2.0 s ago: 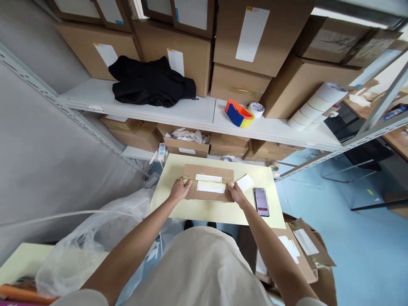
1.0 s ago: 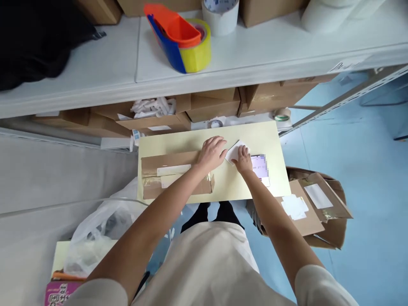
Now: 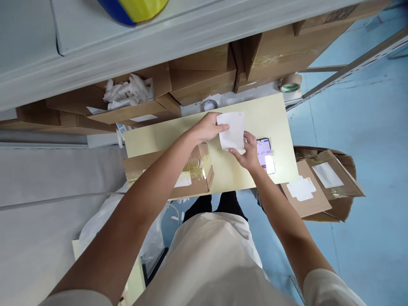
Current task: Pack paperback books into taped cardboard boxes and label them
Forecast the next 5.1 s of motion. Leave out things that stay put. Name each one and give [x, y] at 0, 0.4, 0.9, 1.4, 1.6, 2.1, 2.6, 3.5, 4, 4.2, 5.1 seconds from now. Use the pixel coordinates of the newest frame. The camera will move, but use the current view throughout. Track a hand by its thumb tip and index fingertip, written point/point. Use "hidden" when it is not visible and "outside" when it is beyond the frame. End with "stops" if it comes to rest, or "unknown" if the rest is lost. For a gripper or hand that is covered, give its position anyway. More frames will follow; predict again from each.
stack of white labels: [231, 131] [235, 140] [234, 135] [232, 143] [227, 144] stops
white adhesive label: hidden hidden [206, 131] [205, 127] [205, 149] [115, 247] [77, 302] [93, 276] [120, 243] [140, 221] [136, 214]
label backing paper: hidden hidden hidden hidden hidden hidden hidden hidden [91, 218] [98, 218] [1, 174]
left hand: [228, 126]/[230, 123] [231, 135]/[234, 142] [225, 131]/[223, 137] [209, 113]/[211, 113] [201, 139]/[204, 129] [98, 280]/[124, 244] outside/[97, 288] [89, 305]/[109, 293] [92, 241]/[98, 239] [66, 220]/[73, 220] [56, 200]/[48, 177]
right hand: [231, 150]/[235, 136] [224, 141]/[226, 141] [223, 146]/[222, 139] [220, 160]/[227, 135] [222, 150]/[238, 122] [132, 263]/[95, 271] [124, 290]/outside [103, 298]/[112, 285] [140, 258]/[154, 248] [155, 237]/[167, 230] [148, 231]/[156, 228]

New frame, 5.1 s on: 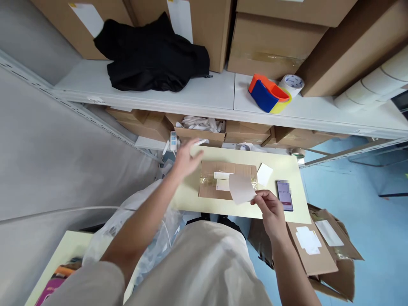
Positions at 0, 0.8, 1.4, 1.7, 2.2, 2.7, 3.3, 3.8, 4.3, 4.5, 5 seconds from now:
taped cardboard box: [226, 180] [226, 180] [226, 180] [226, 180] [226, 180] [226, 180] [226, 180] [226, 180] [226, 180] [226, 180] [235, 182]
white adhesive label: [242, 188] [247, 185] [238, 189] [236, 193] [230, 182] [230, 184] [230, 183] [231, 185] stops
left hand: [213, 163]/[211, 152] [229, 189]/[226, 189] [225, 194]/[222, 195] [220, 196]/[219, 197] [214, 183]/[214, 186] [215, 184]/[214, 185] [219, 187]/[216, 187] [216, 187]/[218, 190] [215, 186]/[217, 187] stops
right hand: [256, 196]/[255, 199] [271, 189]/[269, 186] [255, 192]/[256, 193] [252, 195]/[255, 198] [243, 180]/[247, 181] [243, 181]/[246, 182] [241, 183]/[245, 179] [244, 185]/[249, 182] [245, 185]/[252, 183] [241, 184]/[248, 184] [243, 182]/[250, 185]

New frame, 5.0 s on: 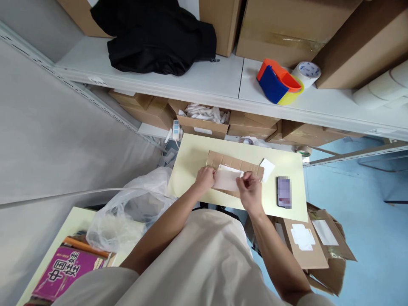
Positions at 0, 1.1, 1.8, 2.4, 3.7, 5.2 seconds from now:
taped cardboard box: [233, 174] [234, 174] [234, 172] [232, 174] outside hidden
white adhesive label: [228, 178] [233, 175] [234, 173] [232, 175] outside hidden
left hand: [213, 176]/[217, 177] [216, 173]/[212, 170] [218, 184]/[224, 173] [209, 166]/[209, 162] [403, 273]/[397, 245] [164, 248]/[160, 236]
right hand: [241, 174]/[248, 177] [251, 180]/[252, 178] [238, 194]/[239, 180] [262, 181]/[261, 176] outside [193, 209]/[195, 185]

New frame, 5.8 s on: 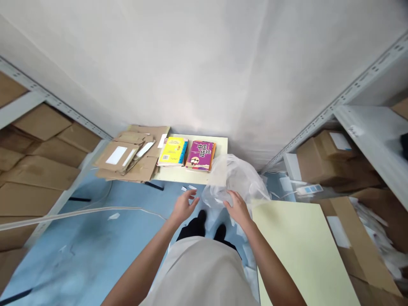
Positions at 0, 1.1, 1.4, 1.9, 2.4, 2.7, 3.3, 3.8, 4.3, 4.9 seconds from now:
purple paperback books: [201, 155] [202, 163] [199, 171] [216, 186] [276, 277] [288, 294] [301, 301] outside outside outside
left hand: [198, 199]/[197, 194] [189, 168]/[189, 164] [184, 172]/[184, 170] [196, 182]/[203, 176] [260, 251]/[262, 236] [276, 271]/[270, 268] [286, 264]/[283, 258] [314, 287]/[308, 293] outside/[313, 300] outside
right hand: [226, 202]/[224, 192] [203, 168]/[206, 165] [203, 174]/[204, 174] [222, 189]/[225, 189] outside outside outside outside outside outside

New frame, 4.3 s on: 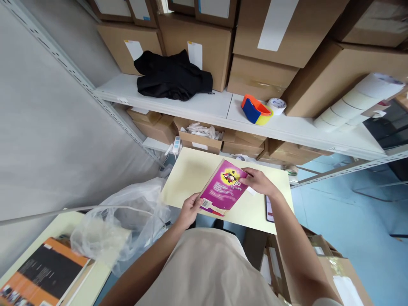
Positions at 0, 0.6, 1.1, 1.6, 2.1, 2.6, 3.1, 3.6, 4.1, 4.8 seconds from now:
purple paperback books: [224, 188] [231, 196] [229, 197] [227, 196] [234, 186] [233, 180] [228, 183] [198, 172] [190, 163] [189, 162]
left hand: [204, 199]/[206, 196] [208, 210]/[211, 207] [208, 209]/[210, 203] [210, 207]/[210, 197] [222, 193]/[223, 187] [221, 185]/[220, 180] [216, 191]/[209, 180] [186, 179]/[186, 171] [181, 168]/[182, 162] [216, 151]/[219, 146]
right hand: [239, 180]/[238, 174] [251, 180]/[251, 176] [256, 184]/[254, 177] [247, 176]/[244, 171] [241, 167]/[238, 166] [250, 192]/[242, 180] [241, 199]/[238, 183] [206, 175]/[204, 174] [196, 168]/[195, 168] [251, 131]/[254, 130]

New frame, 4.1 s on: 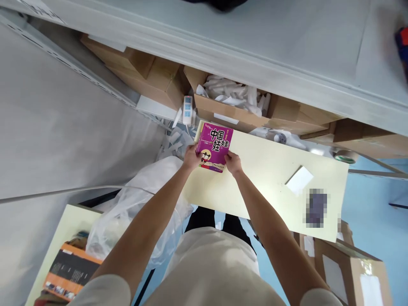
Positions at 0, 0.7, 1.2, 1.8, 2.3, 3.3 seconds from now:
orange and blue tape dispenser: [403, 47] [403, 47] outside [278, 196] [281, 202] [296, 212]
left hand: [201, 155]/[201, 145] [287, 162]/[289, 147] outside [282, 215]/[279, 204] [282, 222]/[277, 206] [230, 240]/[225, 228]
right hand: [224, 156]/[220, 154] outside outside [289, 216]/[294, 206] [289, 219]/[294, 210] [284, 227]/[279, 218]

